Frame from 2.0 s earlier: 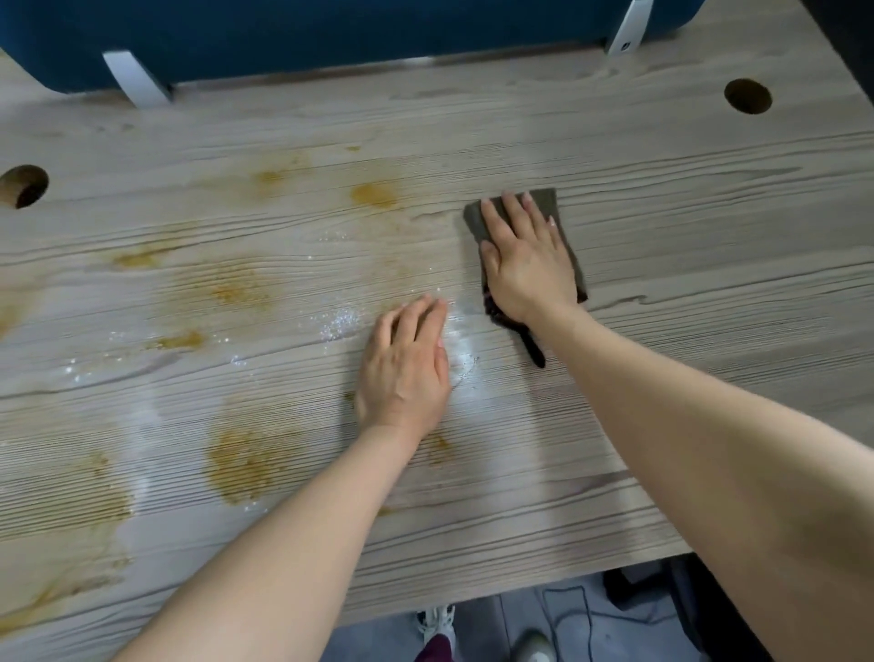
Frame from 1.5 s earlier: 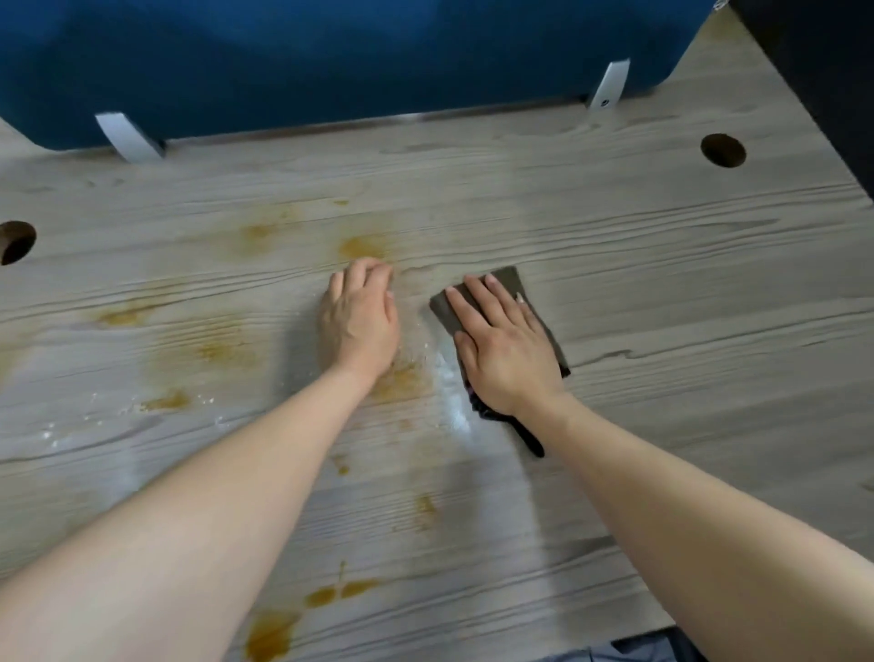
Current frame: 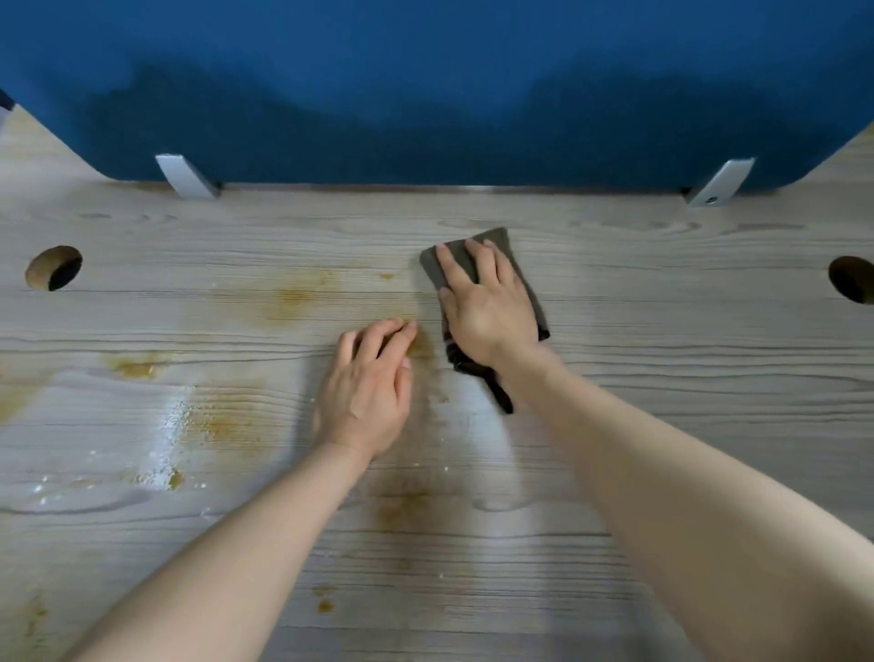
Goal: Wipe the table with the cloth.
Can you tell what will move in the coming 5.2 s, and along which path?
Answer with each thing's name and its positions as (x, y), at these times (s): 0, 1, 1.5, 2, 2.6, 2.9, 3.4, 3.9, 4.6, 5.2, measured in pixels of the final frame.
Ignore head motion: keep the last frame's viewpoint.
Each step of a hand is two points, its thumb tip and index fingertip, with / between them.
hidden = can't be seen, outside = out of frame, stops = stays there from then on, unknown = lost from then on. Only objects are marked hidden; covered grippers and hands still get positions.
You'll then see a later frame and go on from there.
gray-brown cleaning cloth: (485, 298) (537, 279) (426, 314) (403, 326) (489, 314) (385, 338) (400, 358) (448, 382) (379, 404) (442, 479)
left hand: (402, 358)/(410, 324) (393, 354)/(407, 321) (311, 346)/(317, 312) (314, 348)/(319, 314) (311, 344)/(317, 311) (315, 345)/(321, 318) (315, 347)/(319, 312) (316, 345)/(320, 311) (421, 396)/(412, 341) (485, 492)/(500, 424)
right hand: (442, 285)/(442, 241) (505, 256)/(520, 226) (396, 304)/(392, 267) (365, 332)/(362, 292) (451, 301)/(457, 262) (342, 335)/(348, 288) (361, 352)/(374, 303) (408, 370)/(428, 318) (588, 473)/(588, 442) (586, 475)/(587, 440)

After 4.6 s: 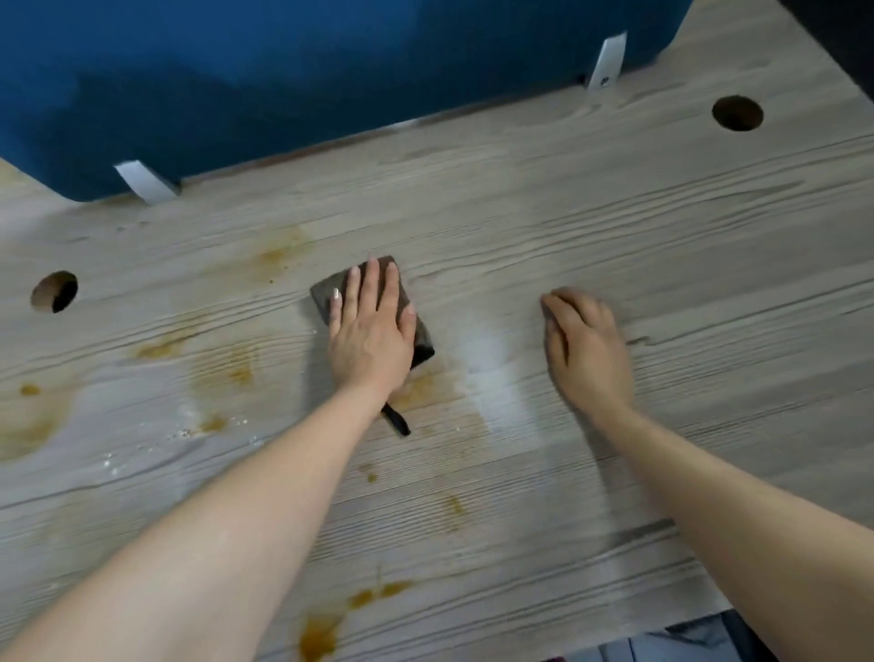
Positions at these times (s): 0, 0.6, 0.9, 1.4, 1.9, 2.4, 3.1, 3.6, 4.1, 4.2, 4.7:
gray-brown cleaning cloth: (371, 319) (437, 356) (436, 363) (424, 359) (463, 353) (468, 381) (483, 484) (463, 505) (453, 546) (498, 576) (553, 564)
left hand: (404, 301)/(384, 260) (475, 355)/(472, 301) (475, 348)/(460, 299) (464, 344)/(445, 296) (500, 337)/(478, 294) (500, 370)/(489, 322) (521, 470)/(509, 413) (502, 487)/(479, 429) (496, 531)/(474, 469) (546, 575)/(537, 508) (600, 552)/(584, 487)
right hand: (555, 323)/(550, 301) (553, 324)/(549, 299) (554, 322)/(549, 298) (556, 320)/(547, 296) (674, 371)/(656, 339) (676, 368)/(667, 334) (606, 419)/(596, 384) (607, 422)/(596, 385) (606, 500)/(596, 467) (613, 520)/(603, 488) (705, 519)/(702, 483)

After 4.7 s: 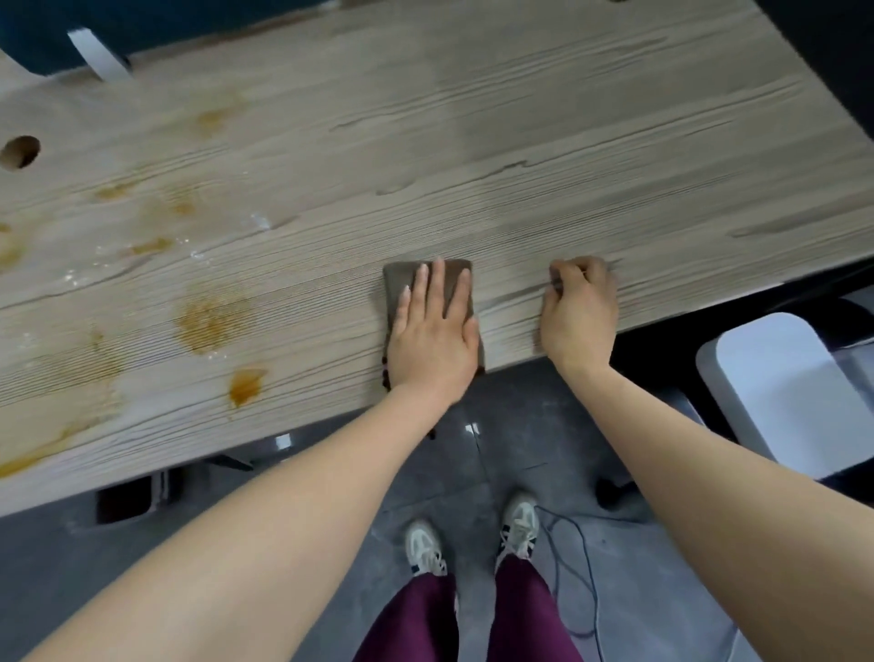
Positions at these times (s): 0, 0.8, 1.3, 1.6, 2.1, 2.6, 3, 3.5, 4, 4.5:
gray-brown cleaning cloth: (432, 321) (456, 254) (347, 248) (356, 288) (368, 304) (353, 346) (303, 356) (346, 373) (248, 366) (183, 341)
left hand: (468, 307)/(455, 257) (489, 244)/(481, 202) (375, 239)/(363, 199) (393, 282)/(391, 236) (402, 299)/(399, 253) (391, 332)/(375, 284) (339, 340)/(316, 297) (329, 387)/(317, 331) (271, 409)/(258, 372) (182, 371)/(183, 319)
right hand: (556, 286)/(558, 265) (615, 253)/(602, 224) (501, 261)/(485, 231) (425, 249)/(417, 239) (435, 262)/(430, 241) (476, 321)/(460, 298) (531, 324)/(520, 297) (366, 372)/(374, 341) (234, 381)/(240, 355) (105, 319)/(147, 257)

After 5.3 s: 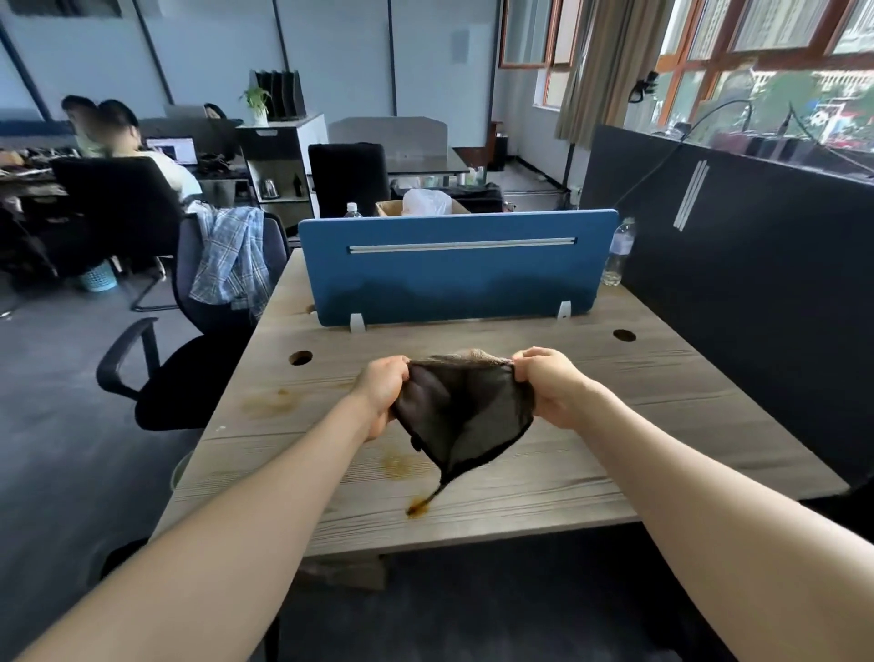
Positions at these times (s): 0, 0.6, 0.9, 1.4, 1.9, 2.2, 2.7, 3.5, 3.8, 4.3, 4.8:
gray-brown cleaning cloth: (463, 410) (464, 423) (466, 405) (442, 404) (410, 402) (398, 412) (389, 396) (441, 363) (458, 367) (461, 359) (419, 347)
left hand: (402, 380)/(417, 378) (407, 370)/(392, 392) (403, 377)/(456, 420) (416, 372)/(399, 341) (386, 355)/(385, 373) (397, 361)/(401, 371) (366, 367)/(360, 381) (423, 345)/(420, 346) (441, 358)/(436, 353) (404, 356)/(402, 348) (381, 355)/(377, 350)
right hand: (516, 382)/(508, 367) (471, 371)/(471, 366) (480, 337)/(465, 366) (472, 375)/(485, 387) (477, 362)/(470, 357) (438, 387)/(423, 357) (398, 380)/(404, 381) (447, 342)/(451, 353) (467, 354)/(471, 362) (447, 356)/(448, 345) (405, 346)/(410, 331)

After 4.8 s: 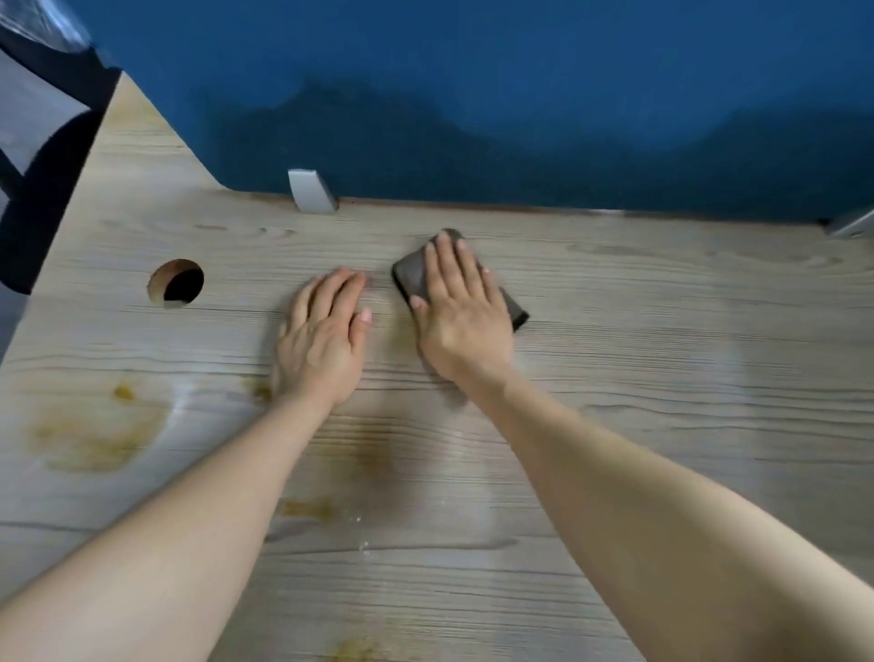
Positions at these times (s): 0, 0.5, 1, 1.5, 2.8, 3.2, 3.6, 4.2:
gray-brown cleaning cloth: (456, 292) (439, 270) (441, 261) (504, 292) (345, 308) (474, 324) (523, 354) (528, 364)
left hand: (361, 307)/(357, 276) (360, 308)/(357, 278) (359, 307)/(358, 274) (282, 343)/(277, 304) stops
right hand: (423, 290)/(440, 238) (406, 264)/(429, 216) (409, 257)/(419, 210) (464, 283)/(488, 236) (315, 318)/(311, 265) (437, 320)/(456, 270) (494, 350)/(511, 301) (499, 358)/(526, 311)

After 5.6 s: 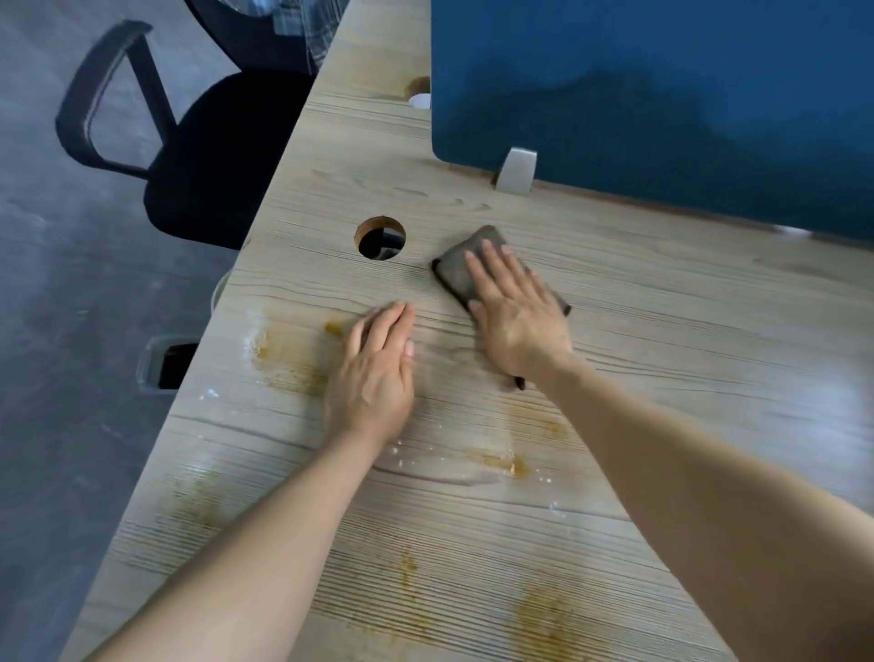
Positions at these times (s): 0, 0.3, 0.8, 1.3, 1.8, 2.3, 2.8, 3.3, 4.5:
gray-brown cleaning cloth: (498, 289) (507, 293) (548, 327) (660, 376) (691, 391) (688, 395) (579, 445) (520, 409) (546, 421)
left hand: (406, 337)/(410, 305) (406, 340)/(408, 307) (406, 339)/(407, 303) (458, 396)/(460, 354) (452, 393)/(458, 354) (453, 390)/(457, 352) (556, 404)/(541, 365) (553, 412)/(539, 350) (577, 430)/(570, 364)
right hand: (478, 293)/(477, 243) (476, 298)/(484, 247) (514, 329)/(523, 279) (629, 372)/(648, 325) (660, 389)/(681, 342) (656, 391)/(677, 345) (627, 454)/(611, 414) (727, 517)/(734, 481) (745, 524)/(758, 491)

